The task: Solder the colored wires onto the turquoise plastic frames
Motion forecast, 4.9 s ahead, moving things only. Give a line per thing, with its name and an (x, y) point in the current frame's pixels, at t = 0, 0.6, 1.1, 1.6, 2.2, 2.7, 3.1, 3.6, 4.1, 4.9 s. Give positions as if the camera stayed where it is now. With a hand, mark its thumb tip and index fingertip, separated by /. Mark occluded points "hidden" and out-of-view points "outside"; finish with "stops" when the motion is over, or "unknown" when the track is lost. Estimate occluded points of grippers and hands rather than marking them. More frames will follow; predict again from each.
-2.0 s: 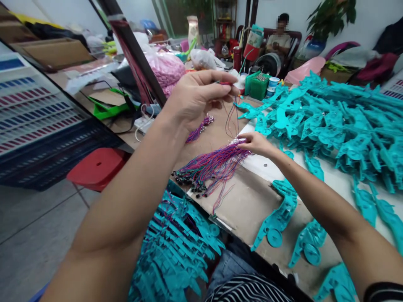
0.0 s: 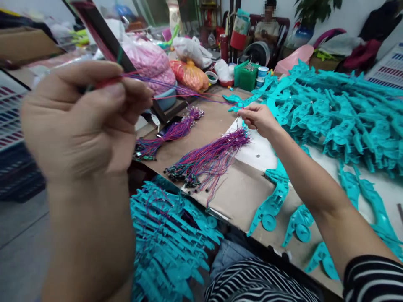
red and blue wire harness: (192, 92) (236, 105) (284, 189) (267, 190) (264, 198) stops
red and blue wire harness: hidden hidden hidden hidden hidden (213, 148) (221, 143) (218, 102) (222, 111) (217, 134)
right hand: (235, 108)/(238, 114) (259, 100)/(258, 106) (315, 155)/(313, 155) (282, 153)/(275, 153) (269, 148)/(264, 148) (213, 153)/(209, 154) (222, 144)/(221, 144) (225, 132)/(222, 123) (233, 128)/(238, 131) (232, 117)/(234, 119)

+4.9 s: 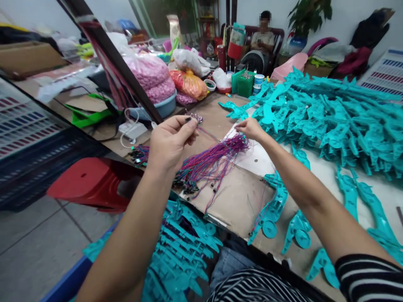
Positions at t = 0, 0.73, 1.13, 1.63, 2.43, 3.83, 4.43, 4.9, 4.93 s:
red and blue wire harness: (215, 138) (211, 141) (210, 152) (215, 122) (228, 153) (238, 147) (273, 142) (325, 202) (321, 203)
left hand: (200, 114)/(193, 122) (193, 129)/(185, 131) (186, 128)/(177, 132) (178, 119)/(150, 115) (221, 140)/(201, 137) (231, 128)/(222, 143) (229, 95)/(229, 93) (289, 225)/(288, 225) (293, 231)/(292, 231)
right hand: (230, 122)/(232, 124) (237, 117)/(236, 125) (238, 115)/(237, 123) (249, 115)/(252, 116) (242, 127)/(242, 128) (230, 138)/(230, 140) (294, 85)/(282, 93) (356, 175)/(351, 173) (350, 174)/(345, 173)

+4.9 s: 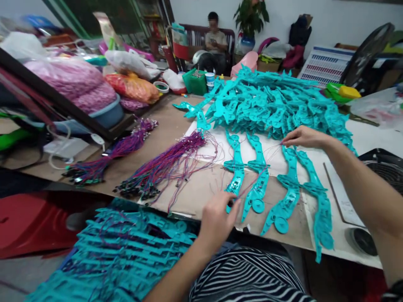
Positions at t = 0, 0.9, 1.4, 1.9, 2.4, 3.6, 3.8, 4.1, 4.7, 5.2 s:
red and blue wire harness: (259, 172) (254, 192) stops
red and blue wire harness: hidden (205, 165) (198, 170) (196, 171) (185, 184) (175, 117) (167, 115) (157, 104) (165, 119) (190, 106)
left hand: (238, 200)/(238, 201) (192, 177)/(193, 172) (180, 184)/(182, 176) (177, 185)/(177, 185) (189, 198)/(187, 199) (127, 112)/(140, 123) (122, 104)/(137, 115) (99, 94)/(119, 105) (124, 117)/(136, 126) (141, 114)/(151, 122)
right hand: (283, 146)/(281, 146) (224, 154)/(219, 156) (199, 144)/(199, 147) (193, 140)/(190, 140) (189, 182)/(190, 182) (209, 115)/(208, 119) (204, 136)/(197, 135) (192, 126)/(196, 130) (194, 114)/(196, 116) (232, 87)/(230, 95)

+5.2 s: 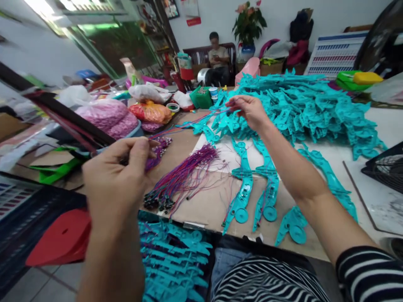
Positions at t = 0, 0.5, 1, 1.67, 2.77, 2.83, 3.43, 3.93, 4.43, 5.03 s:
red and blue wire harness: (189, 123) (314, 164) (299, 182) (299, 190) (301, 192) (298, 188) hidden hidden (288, 219) (288, 219)
turquoise plastic frame: (214, 122) (214, 122) (214, 122) (214, 122) (214, 122) (214, 122) (209, 105) (205, 92) hidden hidden
left hand: (145, 141)/(155, 145) (295, 200)/(298, 196) (297, 224)/(295, 208) (304, 231)/(296, 214) (317, 245)/(300, 216) (311, 238)/(295, 209) unknown
right hand: (227, 98)/(226, 106) (325, 137)/(322, 140) (300, 153)/(298, 157) (316, 164)/(316, 162) (305, 151)/(291, 145) (306, 152)/(294, 144) (246, 146)/(242, 148) (260, 148)/(256, 151) (256, 153)/(252, 155) (216, 175)/(215, 176)

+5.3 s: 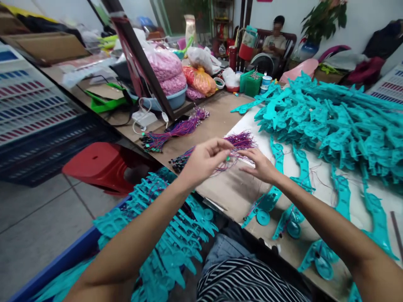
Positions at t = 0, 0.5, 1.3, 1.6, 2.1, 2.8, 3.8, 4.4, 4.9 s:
red and blue wire harness: (234, 159) (230, 105) (243, 106) (229, 113) (232, 126) (248, 132) (242, 137) (237, 138) (275, 132)
left hand: (227, 151)/(229, 149) (211, 94)/(216, 88) (235, 87)/(244, 78) (221, 102)/(227, 94) (223, 142)/(222, 141) (242, 132)/(242, 136) (231, 134)/(225, 139) (216, 110)/(212, 113) (254, 137)/(253, 135)
right hand: (240, 164)/(239, 155) (240, 106)/(243, 110) (253, 117)/(254, 119) (238, 118)/(241, 122) (247, 112)/(245, 113) (255, 129)/(254, 130) (257, 136)/(250, 134) (268, 130)/(264, 128) (291, 120)/(287, 122)

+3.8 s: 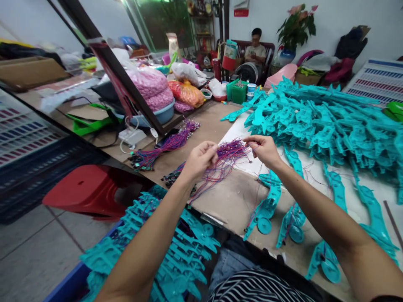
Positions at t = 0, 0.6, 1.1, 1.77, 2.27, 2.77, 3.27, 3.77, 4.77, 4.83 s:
red and blue wire harness: (233, 147) (229, 148) (264, 139) (380, 226) (379, 238) hidden hidden hidden hidden hidden
red and blue wire harness: hidden hidden hidden hidden hidden hidden (206, 168) (197, 161) (218, 122) (219, 122)
left hand: (222, 146)/(217, 151) (204, 124)/(201, 127) (244, 147)/(243, 144) (352, 266)/(353, 269) outside/(377, 300) (194, 173)/(193, 171) (185, 160)/(185, 163) (185, 154)/(182, 157) (201, 119)/(203, 125) (201, 116)/(203, 123)
right hand: (248, 144)/(241, 142) (257, 137)/(253, 135) (278, 126)/(274, 128) (400, 203)/(397, 202) (381, 210)/(375, 214) unknown

